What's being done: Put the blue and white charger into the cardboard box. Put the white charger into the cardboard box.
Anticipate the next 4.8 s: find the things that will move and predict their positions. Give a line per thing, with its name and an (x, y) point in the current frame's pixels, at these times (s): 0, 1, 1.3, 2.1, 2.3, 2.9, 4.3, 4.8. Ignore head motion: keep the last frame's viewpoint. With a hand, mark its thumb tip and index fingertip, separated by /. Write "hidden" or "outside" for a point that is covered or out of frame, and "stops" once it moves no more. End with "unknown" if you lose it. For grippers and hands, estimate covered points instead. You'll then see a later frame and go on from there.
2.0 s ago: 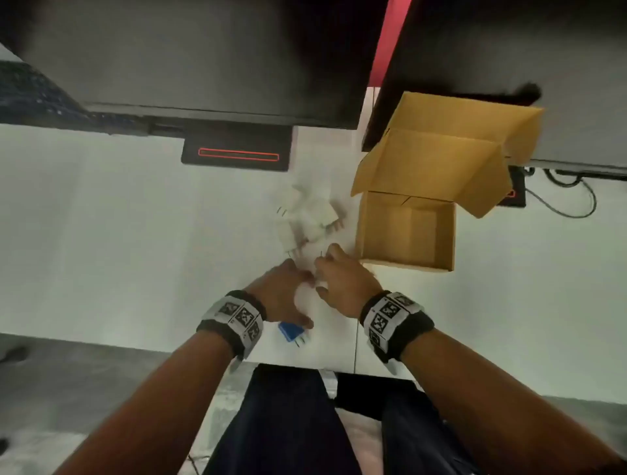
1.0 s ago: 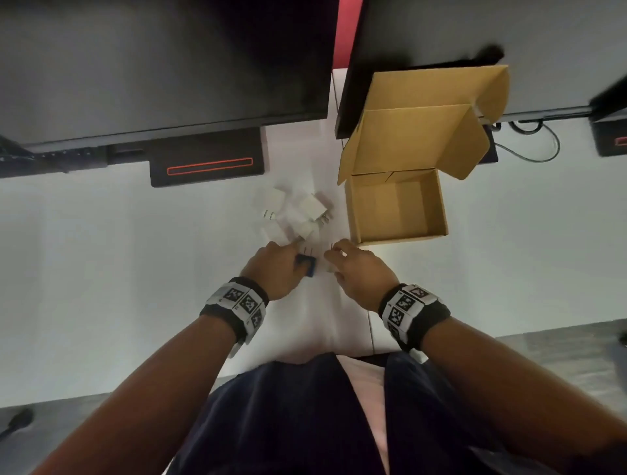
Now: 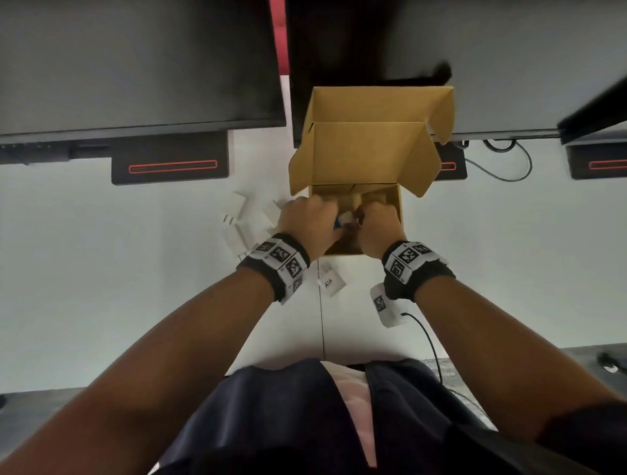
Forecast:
blue and white charger: (338, 222) hidden hidden (322, 204) (322, 204) (313, 213) stops
white charger: (347, 218) (344, 218) (343, 217) (335, 208) (334, 205) (329, 208) stops
white charger: (234, 206) (234, 206) (234, 206) (234, 206) (234, 206) (234, 206) (302, 244) (349, 215)
white charger: (273, 212) (273, 212) (273, 212) (273, 212) (273, 212) (274, 211) (340, 234) (361, 213)
left hand: (349, 225)/(329, 216) (321, 221)/(319, 219) (321, 224)/(317, 217) (322, 222)/(318, 217) (321, 221)/(317, 219) (277, 236)/(279, 229) (306, 258)/(305, 229) (349, 223)/(353, 209)
right hand: (357, 222)/(359, 223) (342, 226)/(342, 214) (353, 227)/(345, 222) (345, 221)/(341, 217) (344, 220)/(339, 215) (303, 234)/(303, 230) (342, 250)/(330, 224) (369, 220)/(361, 217)

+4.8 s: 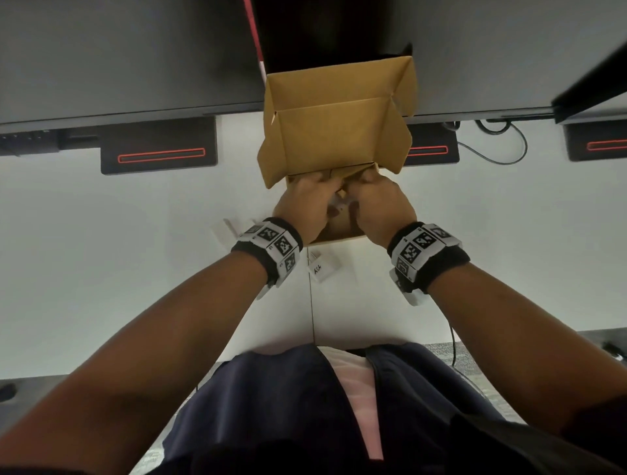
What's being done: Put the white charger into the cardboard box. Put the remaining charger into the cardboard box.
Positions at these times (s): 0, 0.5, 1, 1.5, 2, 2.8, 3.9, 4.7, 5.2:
white charger: (349, 199) (352, 187) stops
white charger with black lettering: (321, 266) (321, 266) (321, 266) (321, 266) (321, 266) (321, 266) (321, 266) (321, 270) (326, 225)
long white charger: (224, 234) (224, 234) (224, 234) (224, 234) (224, 234) (224, 234) hidden (247, 244) (254, 239)
left hand: (335, 208)/(339, 194) (334, 199)/(336, 192) (332, 210)/(334, 205) (334, 206)/(335, 199) (337, 202)/(333, 199) (334, 202)/(333, 198) (266, 237)/(267, 218) (241, 263)/(246, 226) (260, 262)/(244, 227)
right hand: (356, 205)/(349, 202) (361, 206)/(357, 201) (354, 211)/(350, 204) (359, 210)/(360, 211) (359, 213)/(357, 208) (361, 214)/(354, 204) (324, 242)/(326, 234) (310, 282)/(322, 261) (311, 239)/(322, 213)

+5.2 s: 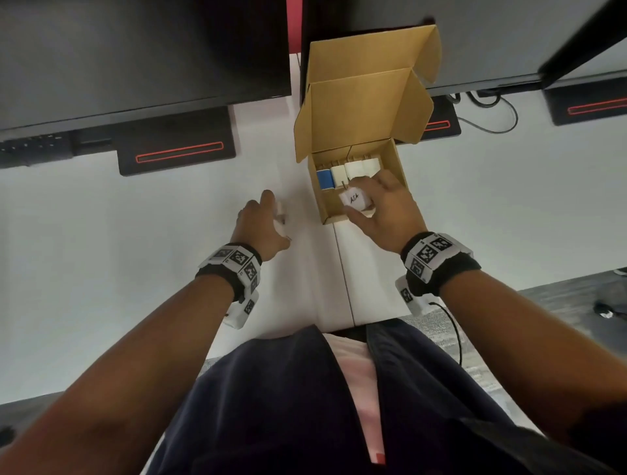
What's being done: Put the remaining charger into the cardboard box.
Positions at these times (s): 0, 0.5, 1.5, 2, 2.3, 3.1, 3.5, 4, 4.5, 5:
white charger with black lettering: (355, 199) (358, 193) hidden hidden hidden hidden hidden hidden (331, 207) (331, 207)
long white charger: (280, 224) (311, 214) (335, 180) (342, 175) (367, 181) (357, 202) (356, 203) stops
left hand: (292, 243)/(273, 211) (321, 228)/(317, 206) (339, 192)/(332, 172) (342, 186)/(337, 172) (356, 195)/(354, 187) (347, 216)/(338, 208) (347, 213)/(337, 207) (347, 216)/(337, 210) (292, 217)/(289, 184) (296, 218)/(286, 200)
right hand: (346, 210)/(352, 186) (361, 198)/(354, 185) (359, 199)/(354, 209) (362, 188)/(356, 178) (371, 188)/(367, 175) (364, 200)/(358, 206) (364, 201)/(360, 207) (356, 221)/(359, 210) (360, 217)/(355, 209) (359, 217)/(353, 200)

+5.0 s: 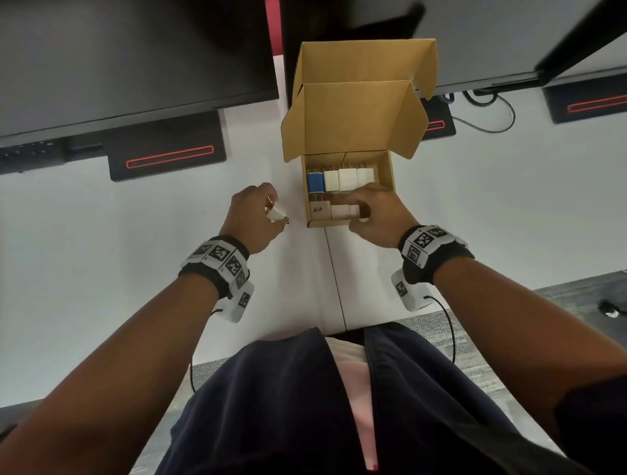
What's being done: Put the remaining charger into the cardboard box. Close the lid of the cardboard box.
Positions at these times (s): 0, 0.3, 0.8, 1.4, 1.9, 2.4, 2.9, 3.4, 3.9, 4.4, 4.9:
small white charger: (276, 212) (328, 193) (343, 179) (342, 195) (335, 198) stops
cardboard box with hinged lid: (350, 152) (350, 152) (350, 152) (350, 152) (350, 152) (350, 152) (350, 152) (350, 152) (350, 152) (343, 174) (312, 195)
left hand: (286, 223)/(276, 205) (335, 209)/(320, 193) (346, 184)/(339, 179) (339, 197)/(340, 194) (325, 205)/(323, 194) (332, 207)/(331, 192) (329, 209)/(332, 198) (327, 206)/(328, 199) (284, 193)/(285, 203) (263, 142)/(288, 161) (257, 160)/(261, 166)
right hand: (349, 221)/(343, 204) (341, 194)/(338, 183) (356, 178)/(351, 180) (352, 191)/(349, 192) (353, 196)/(343, 198) (351, 205)/(349, 209) (350, 208)/(352, 203) (349, 210)/(352, 201) (417, 172)/(410, 179) (409, 144)/(387, 155) (377, 148)/(349, 173)

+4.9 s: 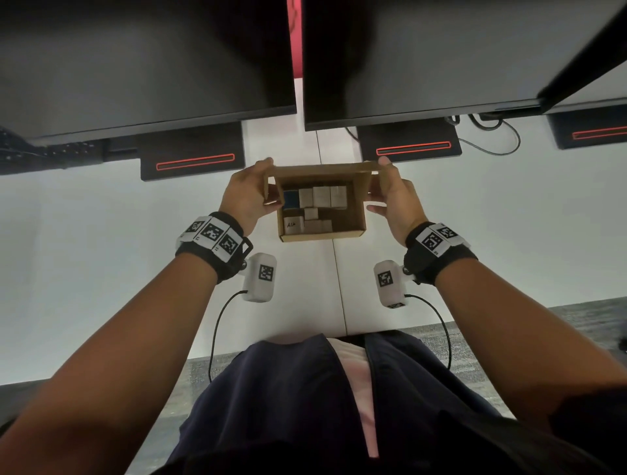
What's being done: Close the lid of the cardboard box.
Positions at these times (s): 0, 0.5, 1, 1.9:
cardboard box with hinged lid: (321, 199) (319, 211) (319, 216) (320, 195)
left hand: (273, 165)/(277, 171) (293, 201)/(280, 179) (288, 229)/(281, 246) (296, 225)/(295, 183)
right hand: (383, 159)/(357, 181) (351, 206)/(356, 196) (351, 223)/(360, 243) (350, 233)/(351, 180)

